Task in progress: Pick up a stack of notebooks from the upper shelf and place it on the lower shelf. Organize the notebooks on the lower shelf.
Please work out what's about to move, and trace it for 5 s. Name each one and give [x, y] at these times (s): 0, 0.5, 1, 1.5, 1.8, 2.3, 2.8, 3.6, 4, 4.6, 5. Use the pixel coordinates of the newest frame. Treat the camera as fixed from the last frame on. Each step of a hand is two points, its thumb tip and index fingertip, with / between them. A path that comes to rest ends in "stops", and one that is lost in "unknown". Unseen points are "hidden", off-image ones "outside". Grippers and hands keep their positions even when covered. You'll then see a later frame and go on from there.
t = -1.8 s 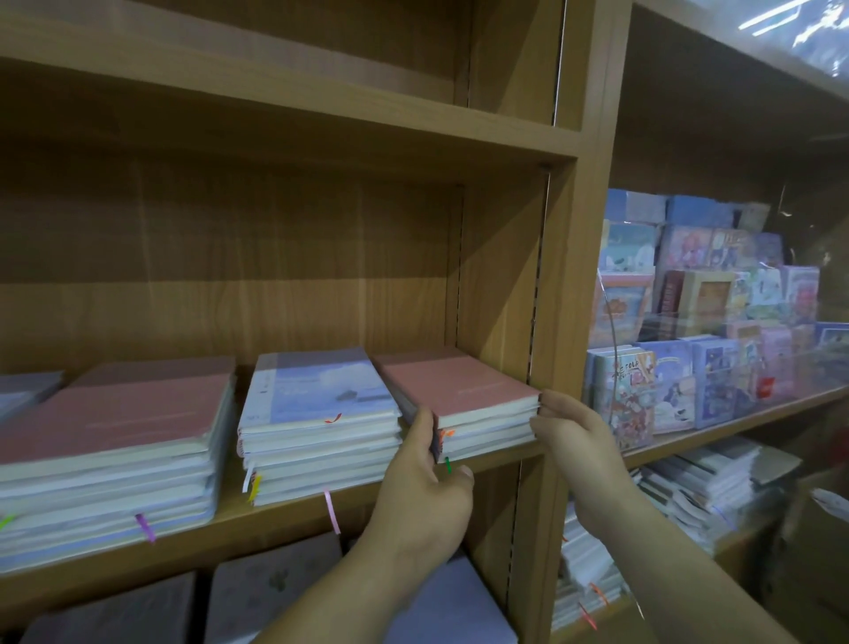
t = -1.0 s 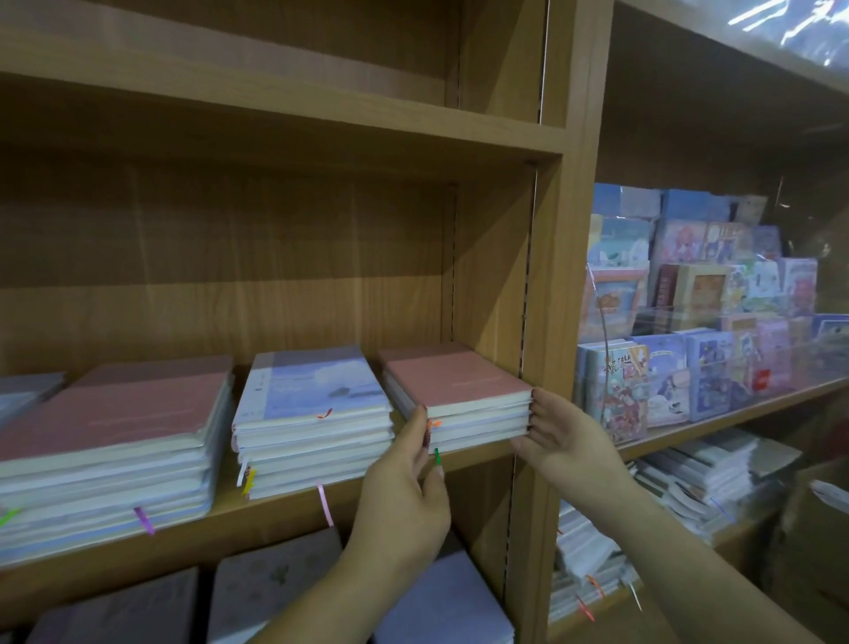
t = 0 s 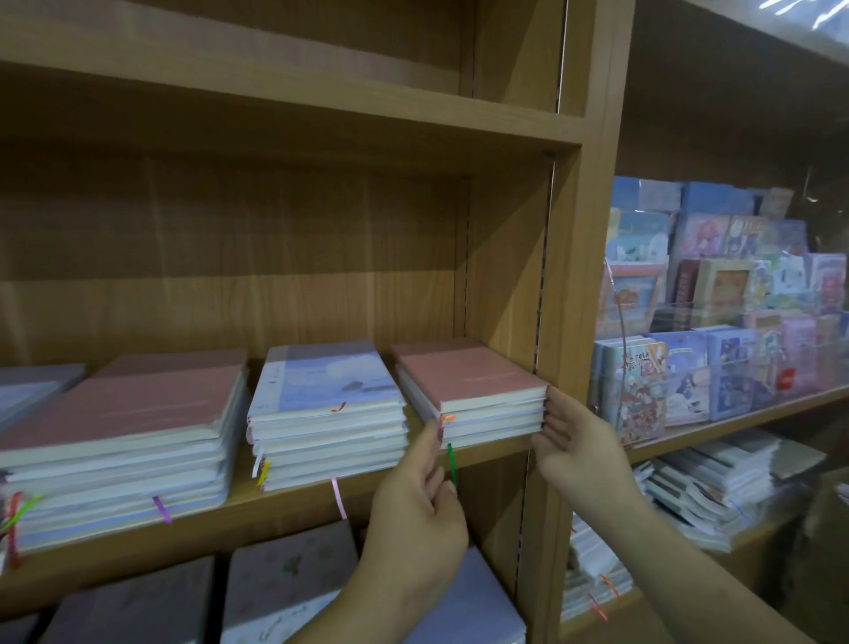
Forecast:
left hand: [440, 490]/[435, 416] [435, 487]/[435, 410] [456, 482]/[435, 403] [452, 494]/[448, 424] [262, 492]/[244, 426] [298, 500]/[258, 413] [280, 523]/[241, 415] [280, 484]/[253, 411] [270, 442]/[250, 398] [268, 441]/[255, 409] [250, 496]/[232, 486]
right hand: [537, 442]/[532, 383] [540, 443]/[547, 373] [513, 440]/[526, 373] [532, 440]/[534, 377] [394, 430]/[399, 389] [340, 460]/[383, 373] [346, 474]/[373, 381] [349, 464]/[369, 390] [351, 411]/[385, 400] [355, 413]/[388, 380] [383, 456]/[402, 445]

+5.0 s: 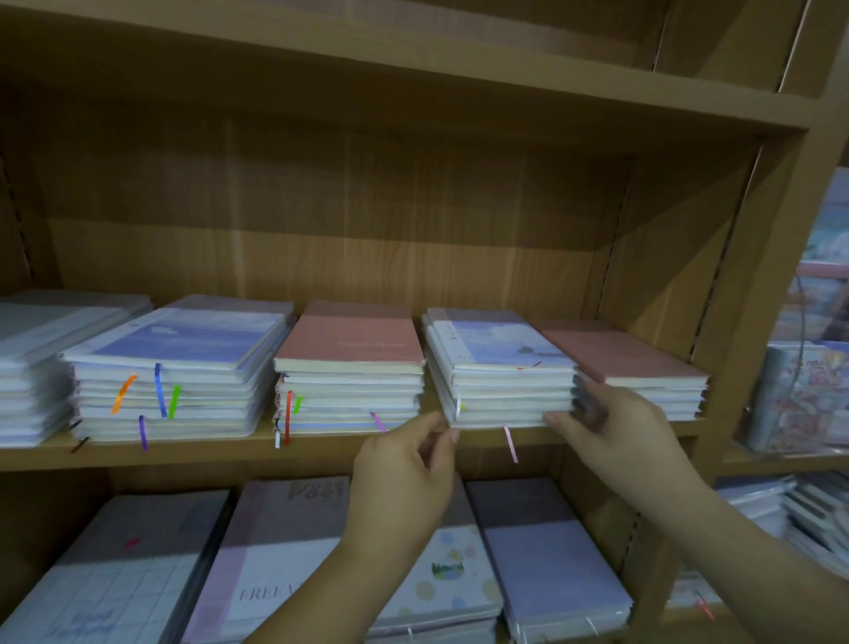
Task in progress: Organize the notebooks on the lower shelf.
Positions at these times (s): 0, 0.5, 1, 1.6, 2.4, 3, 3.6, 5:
stack of pale blue sky-cover notebooks: [501, 365] [501, 367] [500, 367] [499, 365] [486, 349] stops
left hand: [452, 428]/[439, 417] [453, 417]/[446, 452] [457, 402]/[450, 432] [461, 386]/[450, 412] [312, 433]/[315, 430] [280, 419]/[265, 457] [284, 413]/[276, 445] [281, 373]/[286, 398]
right hand: [549, 417]/[564, 411] [548, 422]/[579, 448] [546, 400]/[584, 424] [546, 382]/[571, 390] [419, 383]/[443, 393] [393, 428]/[430, 444] [390, 409]/[417, 424] [401, 374]/[419, 365]

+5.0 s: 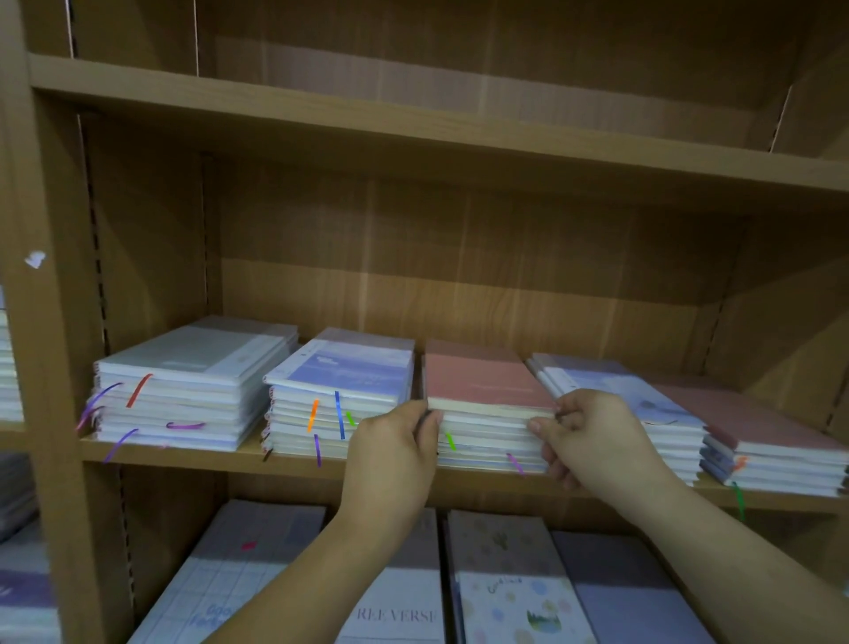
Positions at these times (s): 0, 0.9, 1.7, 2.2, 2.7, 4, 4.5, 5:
tall stack of pink notebooks: [484, 405] [486, 407] [486, 407] [486, 406] [485, 405] [465, 406] [486, 407] [485, 406]
left hand: [433, 408]/[434, 431] [433, 403]/[434, 434] [434, 418]/[433, 430] [436, 418]/[439, 398] [435, 421]/[436, 408] [413, 444]/[408, 452] [438, 426]/[438, 429] [436, 431]/[425, 403]
right hand: [534, 418]/[551, 411] [537, 417]/[546, 418] [534, 424]/[543, 393] [546, 417]/[547, 399] [542, 418]/[544, 400] [495, 415]/[509, 400] [538, 430]/[553, 419] [535, 426]/[551, 411]

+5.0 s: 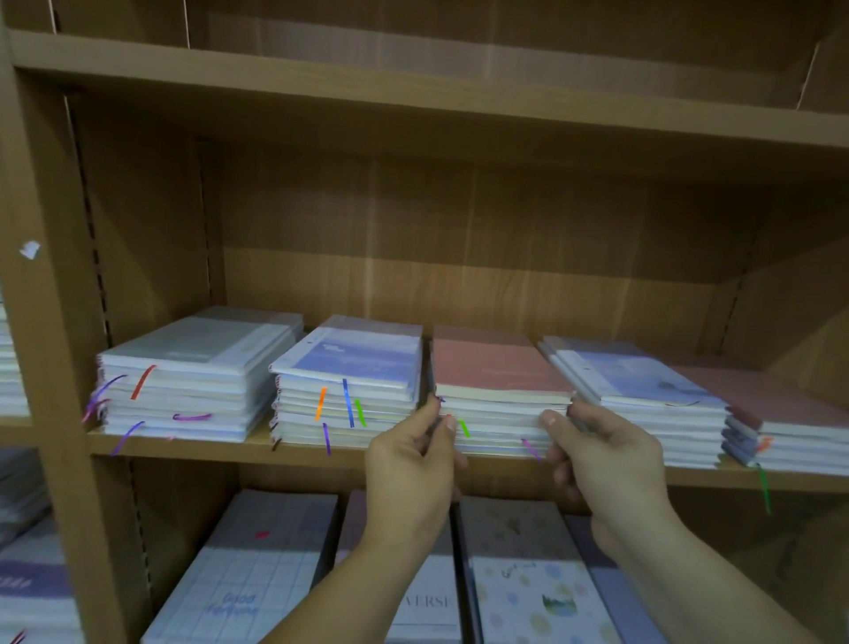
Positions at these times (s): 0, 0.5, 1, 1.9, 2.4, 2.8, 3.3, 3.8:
left hand: [448, 417]/[436, 389] [443, 408]/[454, 391] [445, 403]/[463, 422] [446, 389]/[473, 400] [440, 395]/[458, 400] [424, 429]/[440, 432] [264, 452]/[267, 451] [285, 445]/[283, 419]
right hand: [551, 409]/[567, 394] [552, 410]/[566, 392] [554, 406]/[560, 389] [557, 403]/[561, 399] [549, 399]/[555, 401] [529, 399]/[526, 388] [386, 439]/[415, 469] [393, 449]/[416, 471]

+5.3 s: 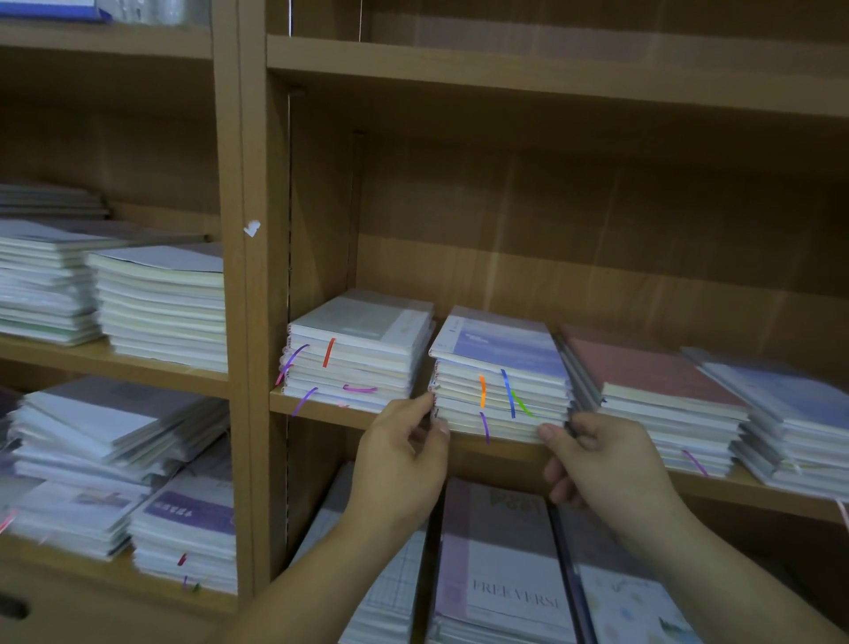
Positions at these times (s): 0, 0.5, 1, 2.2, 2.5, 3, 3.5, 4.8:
left hand: [440, 422]/[449, 389] [448, 410]/[456, 378] [448, 402]/[436, 371] [456, 388]/[452, 353] [454, 389]/[438, 358] [460, 369]/[452, 350] [457, 367]/[454, 346] [453, 406]/[458, 388]
right hand: [545, 426]/[553, 446] [549, 416]/[567, 434] [538, 417]/[593, 441] [544, 402]/[563, 429] [547, 403]/[566, 435] [544, 390]/[562, 403] [547, 387]/[577, 418] [544, 418]/[579, 448]

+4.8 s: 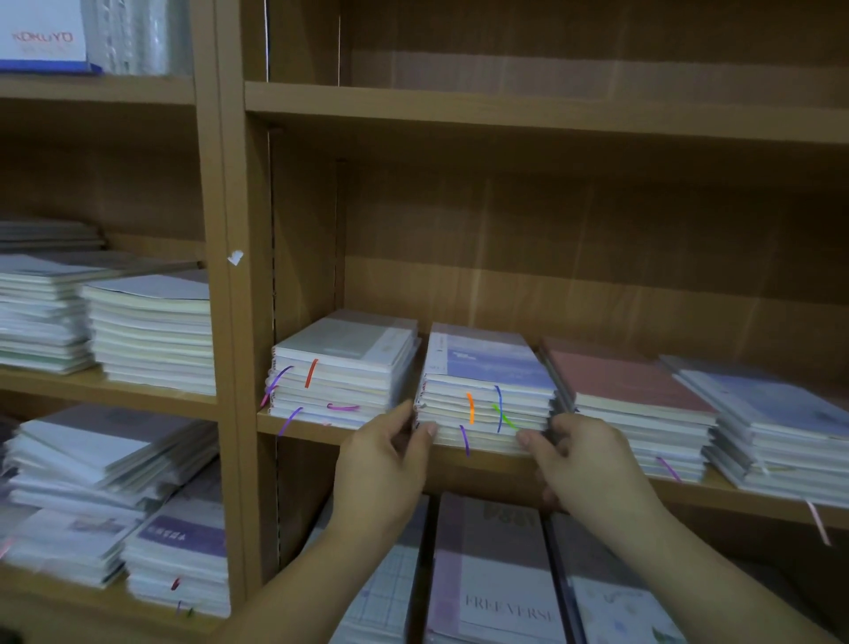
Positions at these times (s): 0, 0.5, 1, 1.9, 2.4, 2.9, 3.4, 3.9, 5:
left hand: [430, 421]/[435, 404] [422, 420]/[421, 415] [360, 438]/[364, 416] [282, 417]/[265, 373] [290, 407]/[278, 419] [286, 410]/[286, 417] [280, 398]/[282, 406] [290, 400]/[279, 410] [282, 385]/[272, 409]
right hand: [521, 429]/[555, 457] [523, 426]/[557, 457] [434, 441]/[454, 464] [364, 423]/[387, 442] [370, 425]/[387, 444] [368, 425]/[391, 448] [367, 409]/[394, 434] [372, 410]/[379, 439] [371, 397]/[391, 426]

